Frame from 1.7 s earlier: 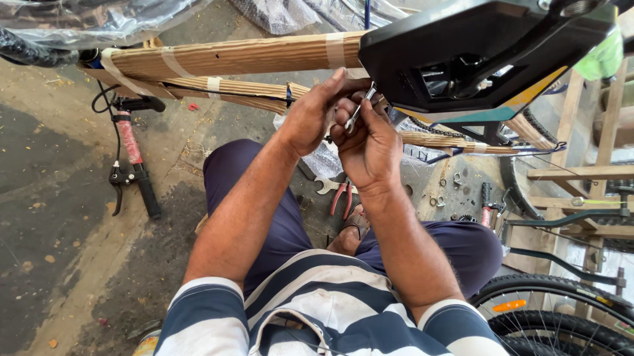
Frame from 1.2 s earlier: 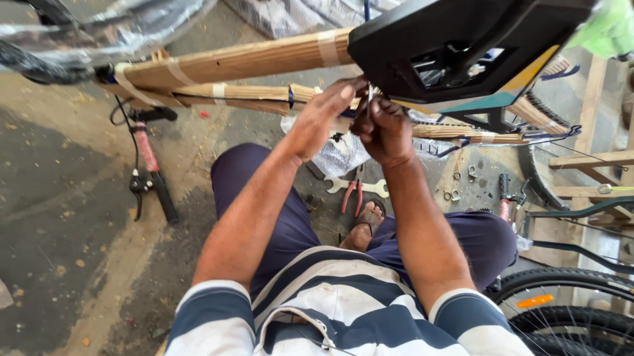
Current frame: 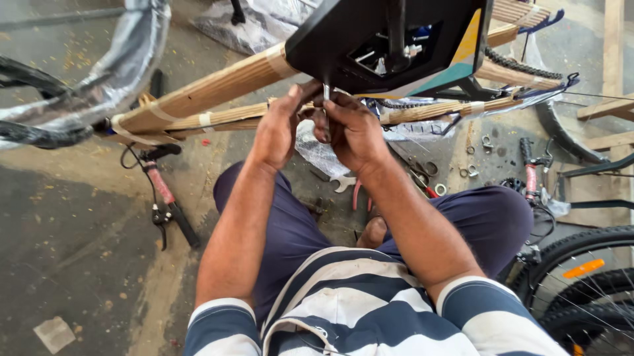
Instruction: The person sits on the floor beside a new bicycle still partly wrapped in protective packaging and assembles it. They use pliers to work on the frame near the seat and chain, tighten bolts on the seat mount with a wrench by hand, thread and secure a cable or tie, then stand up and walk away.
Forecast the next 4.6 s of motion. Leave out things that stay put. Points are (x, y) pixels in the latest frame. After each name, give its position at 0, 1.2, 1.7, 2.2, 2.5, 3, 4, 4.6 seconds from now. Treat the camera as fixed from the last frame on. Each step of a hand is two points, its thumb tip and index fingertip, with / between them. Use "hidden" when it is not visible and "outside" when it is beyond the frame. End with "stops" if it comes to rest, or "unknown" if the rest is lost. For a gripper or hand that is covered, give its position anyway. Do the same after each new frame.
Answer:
right hand: (328, 101)/(318, 98) (366, 228)/(373, 211) (479, 300)/(500, 301) (475, 341)/(489, 343) (436, 327)/(450, 331) (386, 350)/(403, 342) outside outside

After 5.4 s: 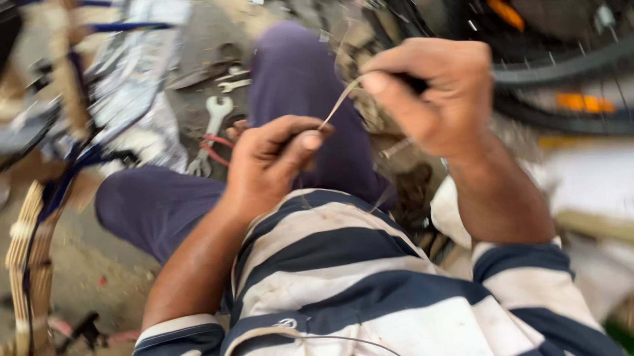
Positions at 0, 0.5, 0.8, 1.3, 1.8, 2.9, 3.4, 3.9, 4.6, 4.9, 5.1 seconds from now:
thin metal cable: (339, 101) (136, 94) (68, 162) (276, 96) (359, 124) (359, 137) hidden hidden hidden hidden hidden
clear plastic bag of bicycle parts: hidden hidden hidden hidden hidden hidden outside outside (131, 153) (142, 270) (140, 309)
left hand: (318, 143)/(323, 129) (112, 216)/(114, 212) (82, 267)/(82, 269) (174, 218)/(167, 209) (188, 208)/(183, 200) (187, 185)/(186, 180) (199, 222)/(200, 215) (213, 220)/(215, 209) (180, 193)/(132, 173) (139, 279)/(130, 264) (144, 308)/(134, 301)
right hand: (370, 74)/(369, 71) outside unknown

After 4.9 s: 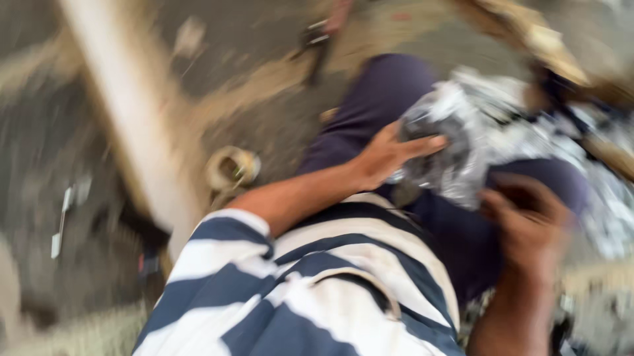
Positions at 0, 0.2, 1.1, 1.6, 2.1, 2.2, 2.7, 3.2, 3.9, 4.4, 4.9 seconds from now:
thin metal cable: hidden hidden hidden hidden (361, 153) (361, 153) (361, 153) (361, 153) (361, 153) (361, 153) (345, 107)
clear plastic bag of bicycle parts: (443, 146) (401, 113) (355, 109) (357, 121) (330, 129) (330, 129) (330, 129) (361, 130) (356, 76) (394, 102) (409, 130)
thin cutting blade: hidden hidden hidden hidden hidden hidden hidden hidden (419, 132) (393, 134) (424, 157)
left hand: (438, 141)/(444, 126) (406, 125)/(400, 94) (146, 205)/(147, 201) (135, 249)/(139, 252) (85, 233)/(87, 235) (72, 212)/(72, 213) (316, 166)/(310, 158) (354, 157)/(328, 122) (349, 103)/(333, 94) (381, 132)/(348, 116) (329, 95)/(343, 55)
right hand: (489, 194)/(506, 181) (515, 152)/(520, 146) (371, 96)/(363, 83) (392, 123)/(388, 86) (364, 161)/(381, 90) (378, 139)/(402, 81) (363, 143)/(359, 124) (371, 139)/(379, 124) (439, 161)/(436, 134) (406, 166)/(397, 137) (423, 156)/(421, 153)

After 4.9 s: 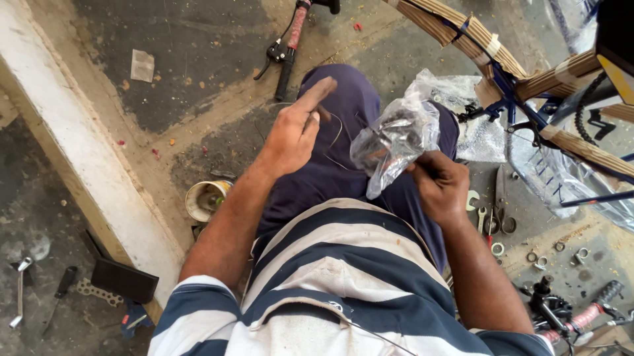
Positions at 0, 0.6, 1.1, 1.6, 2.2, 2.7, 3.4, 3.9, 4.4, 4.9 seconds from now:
thin metal cable: (337, 129) (321, 102) (376, 104) (340, 106) hidden hidden hidden hidden hidden hidden
clear plastic bag of bicycle parts: (396, 140) (382, 137) (423, 120) (480, 127) (429, 76) (435, 97) (447, 86) hidden hidden hidden
thin cutting blade: (414, 164) (403, 159) (447, 149) (520, 158) hidden hidden hidden hidden hidden hidden
left hand: (315, 117)/(325, 76) (347, 143)/(373, 72) (360, 105)/(369, 83) (455, 160)/(461, 98) (423, 90)/(401, 71) (424, 117)/(403, 95) (493, 57)/(494, 56) (539, 20)/(535, 17) (501, 59)/(495, 56) (498, 59)/(498, 54)
right hand: (413, 163)/(410, 160) (399, 159)/(393, 155) (443, 147)/(443, 140) (510, 181)/(513, 171) (535, 216)/(532, 211) (455, 102)/(452, 96) (462, 68)/(463, 71) (470, 56)/(468, 53) (464, 78)/(451, 78) (489, 100)/(489, 99)

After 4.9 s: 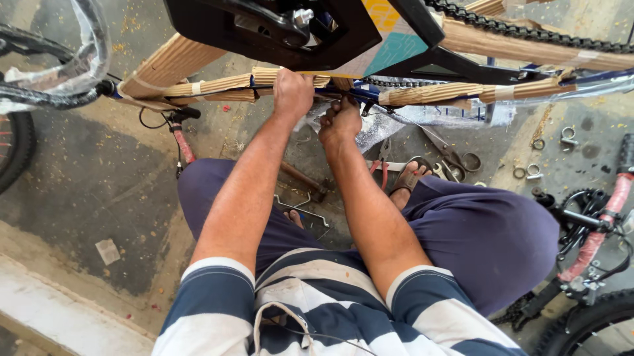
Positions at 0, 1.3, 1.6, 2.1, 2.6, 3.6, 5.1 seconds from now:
left hand: (314, 69)/(312, 64) (325, 79)/(323, 79) (329, 95)/(328, 93) (328, 96)/(332, 84) (310, 87)/(313, 70) (327, 91)/(322, 87) (317, 95)/(316, 93)
right hand: (346, 94)/(344, 93) (351, 95)/(353, 95) (327, 81)/(325, 75) (333, 93)/(338, 94) (326, 89)/(323, 83) (325, 69)/(332, 67) (322, 90)/(319, 82)

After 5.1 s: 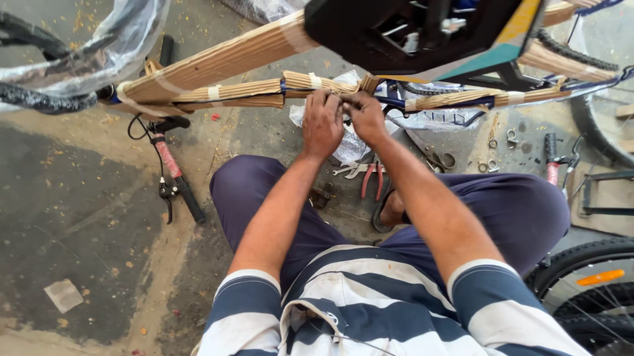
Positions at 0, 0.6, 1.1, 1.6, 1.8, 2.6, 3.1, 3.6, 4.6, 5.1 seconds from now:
left hand: (341, 104)/(340, 101) (338, 95)/(348, 86) (343, 94)/(342, 90) (332, 91)/(331, 91) (335, 77)/(341, 69) (343, 103)/(337, 98) (328, 98)/(329, 102) (339, 97)/(340, 97) (335, 85)/(325, 89) (343, 88)/(336, 89)
right hand: (341, 99)/(336, 92) (342, 88)/(339, 86) (346, 87)/(344, 83) (342, 86)/(339, 85) (340, 104)/(340, 101) (350, 93)/(348, 85) (340, 91)/(336, 80) (343, 84)/(349, 81) (337, 119)/(331, 118) (342, 131)/(339, 124)

